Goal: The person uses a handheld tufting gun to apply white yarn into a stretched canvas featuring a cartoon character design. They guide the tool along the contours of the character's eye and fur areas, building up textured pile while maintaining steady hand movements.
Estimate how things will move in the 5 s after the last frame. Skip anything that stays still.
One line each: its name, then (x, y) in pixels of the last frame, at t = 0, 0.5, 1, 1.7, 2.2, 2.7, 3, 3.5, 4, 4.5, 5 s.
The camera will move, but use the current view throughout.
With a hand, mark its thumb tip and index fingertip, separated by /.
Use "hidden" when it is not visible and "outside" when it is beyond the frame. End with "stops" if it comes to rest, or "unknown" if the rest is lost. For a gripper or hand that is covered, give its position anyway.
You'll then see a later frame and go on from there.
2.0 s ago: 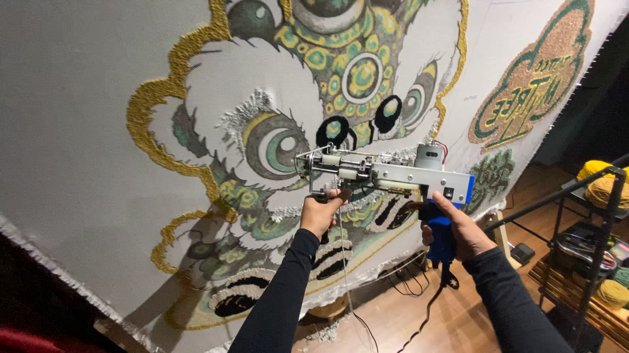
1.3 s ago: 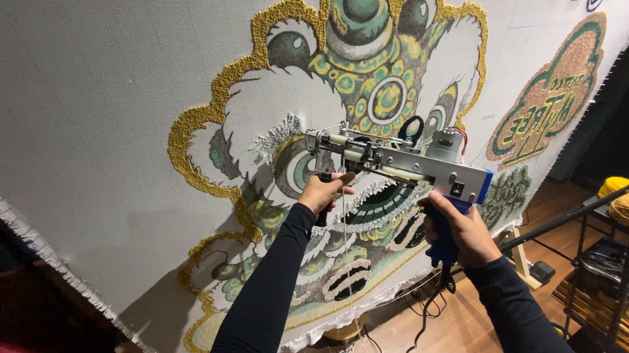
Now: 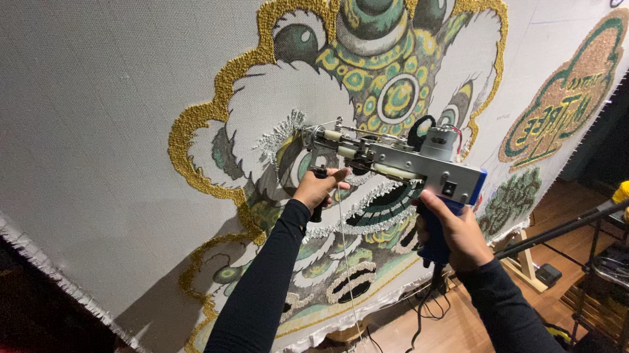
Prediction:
silver and blue tufting gun: (405, 163) (381, 165) (380, 159) (386, 154) (414, 162) (423, 171) (413, 170) (409, 169) (381, 159) (383, 155) (395, 151)
left hand: (347, 170)/(344, 177) (308, 172)/(301, 173) (305, 164)/(294, 164) (311, 159)/(301, 161) (352, 170)/(348, 159) (355, 181)/(356, 181) (351, 181)/(350, 177) (348, 179)/(347, 176) (325, 169)/(322, 171) (325, 155)/(317, 161) (338, 152)/(331, 149)
right hand: (426, 196)/(419, 206) (388, 197)/(384, 203) (383, 189)/(374, 206) (390, 184)/(374, 199) (440, 198)/(416, 206) (451, 207)/(426, 217) (439, 206)/(415, 215) (432, 203)/(408, 213) (391, 194)/(380, 204) (393, 186)/(383, 202) (409, 183)/(390, 195)

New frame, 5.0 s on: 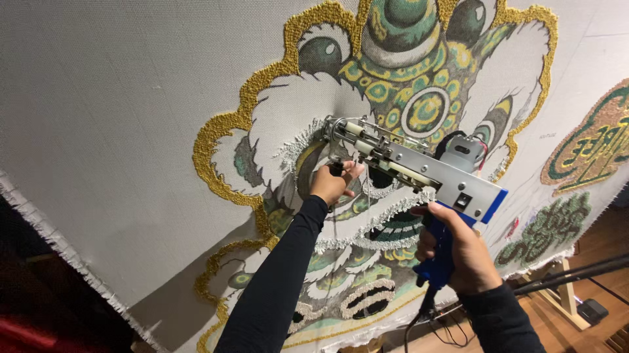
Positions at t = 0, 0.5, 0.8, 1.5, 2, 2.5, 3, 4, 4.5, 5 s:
silver and blue tufting gun: (423, 170) (459, 188) (445, 195) (432, 188) (399, 176) (407, 173) (417, 171) (458, 199) (459, 198) (445, 198)
left hand: (362, 165)/(355, 161) (382, 187)/(386, 190) (377, 197)/(376, 195) (368, 194)/(365, 190) (342, 178)/(338, 178) (348, 171)/(343, 172) (355, 175)/(350, 178) (342, 164)/(333, 164) (328, 155)/(324, 155) (374, 200)/(366, 193)
right hand: (435, 207)/(414, 216) (484, 234)/(451, 234) (471, 240)/(443, 244) (451, 229)/(427, 236) (403, 213)/(392, 228) (414, 207)/(398, 221) (429, 205)/(407, 215) (482, 248)/(453, 245) (485, 249)/(456, 246) (471, 243)/(441, 243)

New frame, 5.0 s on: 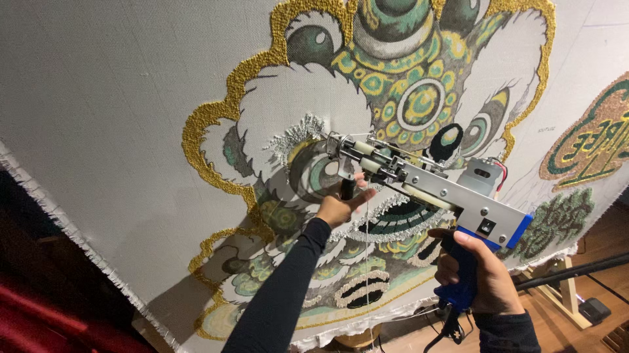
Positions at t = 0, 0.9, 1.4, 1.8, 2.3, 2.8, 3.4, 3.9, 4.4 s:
silver and blue tufting gun: (437, 189) (434, 190) (427, 184) (408, 166) (392, 171) (390, 173) (391, 172) (391, 170) (423, 168)
left hand: (367, 191)/(360, 183) (366, 195)/(365, 196) (364, 192)/(362, 190) (343, 176)/(333, 180) (324, 171)/(318, 170) (325, 168)/(320, 176) (324, 166)/(318, 173) (322, 167)/(312, 167) (359, 178)/(362, 174)
right hand: (460, 235)/(430, 235) (454, 233)/(430, 237) (448, 225)/(424, 232) (419, 208)/(416, 207) (404, 214)/(407, 191) (401, 213)/(404, 195) (402, 209)/(406, 193) (400, 211)/(403, 190) (445, 213)/(436, 201)

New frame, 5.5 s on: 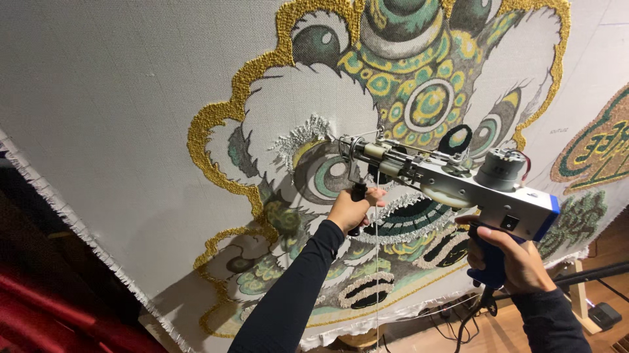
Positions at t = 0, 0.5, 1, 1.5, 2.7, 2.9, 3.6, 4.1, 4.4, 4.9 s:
silver and blue tufting gun: (452, 184) (445, 183) (424, 166) (400, 170) (404, 169) (407, 168) (414, 159) (453, 177) (457, 186) (445, 190)
left hand: (380, 193)/(383, 194) (372, 197)/(375, 200) (354, 178)/(344, 180) (322, 169)/(312, 165) (320, 165)/(310, 161) (320, 164)/(310, 160) (327, 153)/(316, 153) (380, 176)/(382, 178) (383, 188)/(378, 191) (376, 194)/(378, 193)
right hand: (483, 230)/(471, 227) (472, 226)/(461, 227) (432, 204)/(436, 208) (412, 209)/(418, 187) (409, 208)/(411, 219) (410, 207)/(407, 212) (416, 195)/(409, 204) (477, 224)/(447, 223) (482, 235)/(449, 229) (466, 234)/(448, 242)

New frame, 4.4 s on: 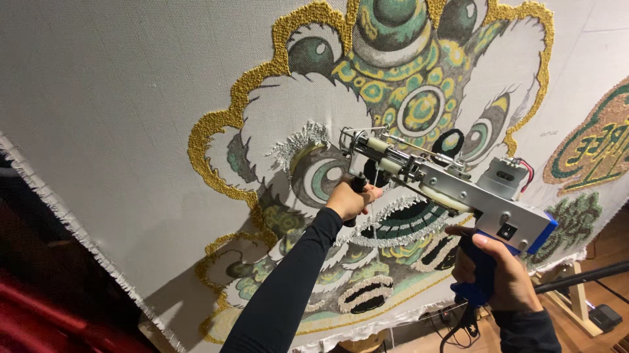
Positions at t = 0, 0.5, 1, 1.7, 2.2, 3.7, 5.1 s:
silver and blue tufting gun: (454, 189) (442, 193) (425, 182) (400, 172) (399, 174) (456, 184) (410, 174)
left hand: (380, 192)/(376, 196) (374, 199)/(375, 197) (365, 188)/(362, 190) (345, 167)/(338, 185) (342, 164)/(338, 180) (379, 184)/(379, 186) (355, 173)/(354, 183)
right hand: (480, 237)/(447, 231) (464, 236)/(446, 245) (443, 224)/(438, 238) (408, 214)/(411, 202) (407, 215)/(410, 199) (478, 229)/(471, 256) (418, 217)/(411, 214)

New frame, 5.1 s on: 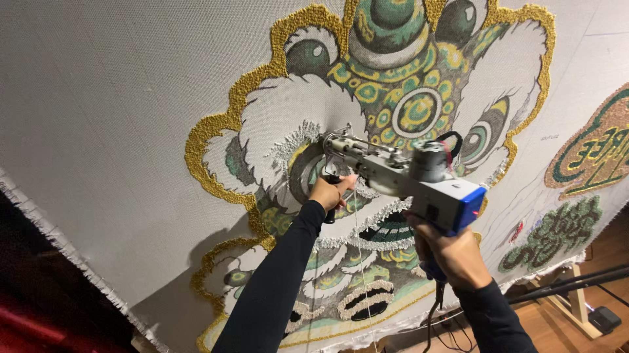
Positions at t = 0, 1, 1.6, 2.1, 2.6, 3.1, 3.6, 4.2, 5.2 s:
silver and blue tufting gun: (408, 179) (416, 173) (459, 193) (442, 199) (434, 196) (406, 183) (409, 176) (444, 195) (460, 218)
left hand: (353, 178)/(352, 188) (354, 164)/(351, 171) (382, 188)/(383, 190) (379, 197)/(378, 202) (375, 195)/(373, 197) (355, 178)/(356, 185) (350, 169)/(346, 182) (379, 187)/(380, 194) (340, 179)/(332, 157)
right hand: (417, 223)/(410, 220) (423, 209)/(410, 220) (484, 243)/(450, 235) (466, 247)/(453, 255) (457, 241)/(437, 241) (409, 224)/(409, 231) (419, 212)/(411, 224) (467, 241)/(439, 236) (482, 268)/(448, 257)

